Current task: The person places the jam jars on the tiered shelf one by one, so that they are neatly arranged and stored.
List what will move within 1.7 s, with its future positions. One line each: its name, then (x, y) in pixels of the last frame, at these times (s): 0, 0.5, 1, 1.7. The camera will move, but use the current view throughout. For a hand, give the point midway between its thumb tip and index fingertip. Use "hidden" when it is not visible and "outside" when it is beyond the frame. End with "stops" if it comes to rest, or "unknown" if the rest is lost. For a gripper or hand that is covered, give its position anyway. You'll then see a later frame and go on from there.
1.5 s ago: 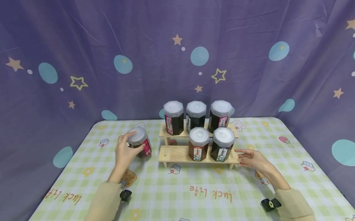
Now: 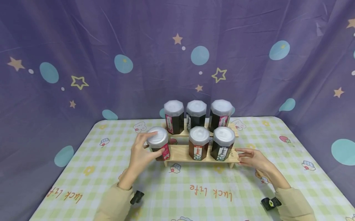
dark jam jar with pink-red label and gray lid: (160, 144) (168, 143) (173, 144) (176, 144)
left hand: (156, 142) (166, 141) (171, 142) (174, 141)

